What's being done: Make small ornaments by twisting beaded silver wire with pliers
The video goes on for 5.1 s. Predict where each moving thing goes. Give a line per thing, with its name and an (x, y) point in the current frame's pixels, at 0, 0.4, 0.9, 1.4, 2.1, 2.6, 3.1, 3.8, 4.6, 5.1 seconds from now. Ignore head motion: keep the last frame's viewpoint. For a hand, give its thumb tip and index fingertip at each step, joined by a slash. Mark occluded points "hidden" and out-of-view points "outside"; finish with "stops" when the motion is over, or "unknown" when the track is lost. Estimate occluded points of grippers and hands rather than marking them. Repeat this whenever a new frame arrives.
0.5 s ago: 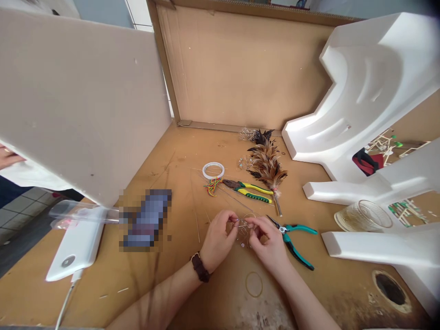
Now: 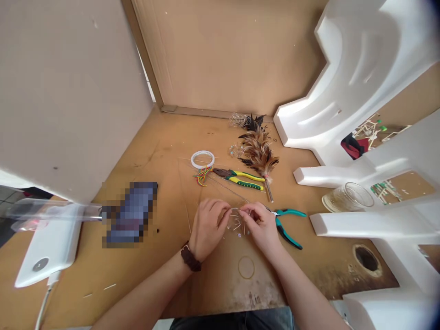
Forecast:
right hand: (242, 217)/(241, 218) (246, 214)/(245, 215) (243, 219)/(239, 219) (244, 217)/(242, 219) (245, 218)/(240, 217) (245, 218)/(241, 218) (246, 220)/(242, 220) (246, 219)/(242, 220) (249, 213)/(248, 213) (250, 213)/(245, 212)

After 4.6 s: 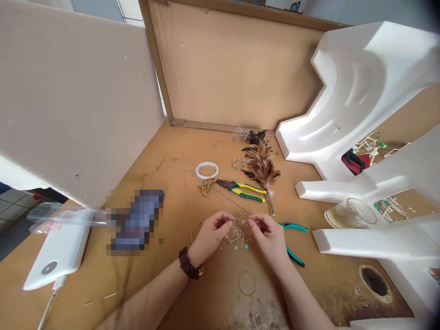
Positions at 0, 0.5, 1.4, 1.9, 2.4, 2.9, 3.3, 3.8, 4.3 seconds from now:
beaded silver wire ornament: (238, 232) (239, 232) (237, 246) (232, 239) (233, 237) (234, 233) stops
left hand: (234, 222)/(234, 222) (235, 224)/(235, 223) (238, 233)/(240, 232) (233, 222)/(230, 226) (231, 219)/(229, 222) (232, 219)/(230, 223) (234, 222)/(233, 226) (236, 223)/(234, 229) (235, 225)/(236, 230)
right hand: (250, 221)/(249, 221) (252, 220)/(247, 220) (240, 231)/(237, 234) (244, 236)/(233, 221) (241, 232)/(239, 215) (240, 228)/(238, 220) (242, 228)/(240, 218) (246, 229)/(245, 213) (245, 229)/(241, 215)

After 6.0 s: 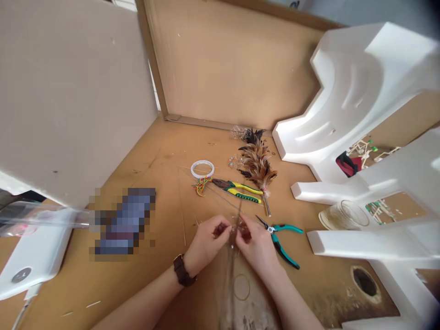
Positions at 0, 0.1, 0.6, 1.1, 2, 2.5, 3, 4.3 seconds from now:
beaded silver wire ornament: (233, 235) (233, 235) (233, 237) (231, 236) (230, 238) (231, 237) (232, 236) (225, 245)
right hand: (240, 231)/(238, 216) (240, 231)/(238, 216) (237, 233)/(234, 219) (236, 233)/(234, 221) (240, 232)/(234, 221) (239, 231)/(236, 219) (239, 232)/(236, 219) (237, 241)/(229, 241)

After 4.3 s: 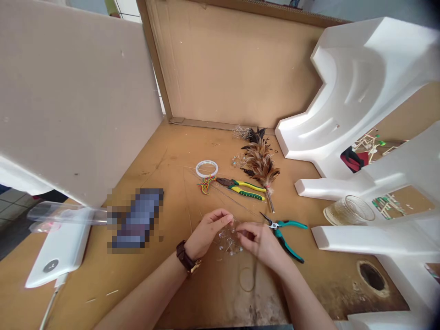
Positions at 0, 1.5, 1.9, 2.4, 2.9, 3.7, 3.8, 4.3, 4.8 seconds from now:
beaded silver wire ornament: (230, 239) (236, 234) (234, 236) (234, 235) (230, 244) (228, 245) (226, 247) (228, 258) (229, 257)
left hand: (233, 216)/(232, 223) (227, 223)/(227, 230) (230, 221)/(232, 226) (229, 222)/(229, 223) (233, 222)/(236, 226) (232, 221)/(236, 225) (231, 222)/(235, 226) (234, 235)/(238, 241) (234, 234)/(239, 240)
right hand: (242, 235)/(235, 235) (248, 228)/(242, 228) (246, 230)/(240, 232) (247, 233)/(240, 232) (242, 232)/(237, 235) (239, 232)/(237, 235) (239, 233)/(236, 236) (245, 249)/(242, 247) (244, 247)/(240, 247)

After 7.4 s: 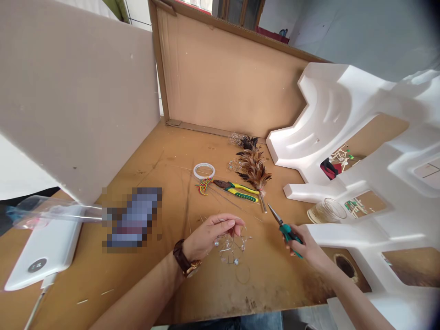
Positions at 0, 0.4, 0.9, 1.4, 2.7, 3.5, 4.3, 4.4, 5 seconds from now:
beaded silver wire ornament: (232, 247) (231, 256) (231, 255) (231, 257) (233, 254) (233, 250) (231, 258) stops
teal-handled needle-nose pliers: (287, 232) (279, 255) (282, 251) (280, 257) hidden (284, 257) (281, 259) (281, 258) (281, 262)
left hand: (236, 222)/(243, 226) (239, 232)/(246, 238) (239, 232)/(246, 238) (240, 235)/(247, 241) (239, 229)/(245, 235) (239, 228)/(246, 234) (241, 235)/(248, 244) stops
right hand: (290, 242)/(279, 234) (298, 271)/(275, 248) (300, 270)/(278, 245) (302, 274)/(278, 253) unknown

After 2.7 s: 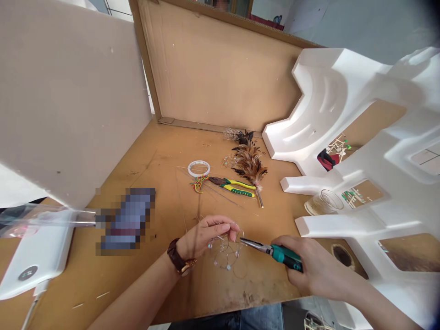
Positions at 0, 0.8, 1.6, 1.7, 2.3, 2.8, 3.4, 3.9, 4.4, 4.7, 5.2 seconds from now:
beaded silver wire ornament: (226, 251) (227, 247) (224, 256) (225, 256) (227, 255) (230, 254) (236, 241) (235, 240) (233, 235) stops
teal-handled needle-nose pliers: hidden (279, 251) (276, 254) (275, 253) (276, 257) (278, 259) (282, 254) (279, 254) (278, 253) (272, 250) (264, 243)
left hand: (232, 226)/(239, 232) (233, 224)/(240, 230) (234, 232)/(242, 240) (234, 232)/(242, 240) (236, 230)/(243, 239) (237, 231)/(245, 239) (235, 219)/(242, 224) (234, 219)/(233, 230) (232, 216)/(229, 229) (231, 214)/(230, 226) (234, 218)/(232, 228)

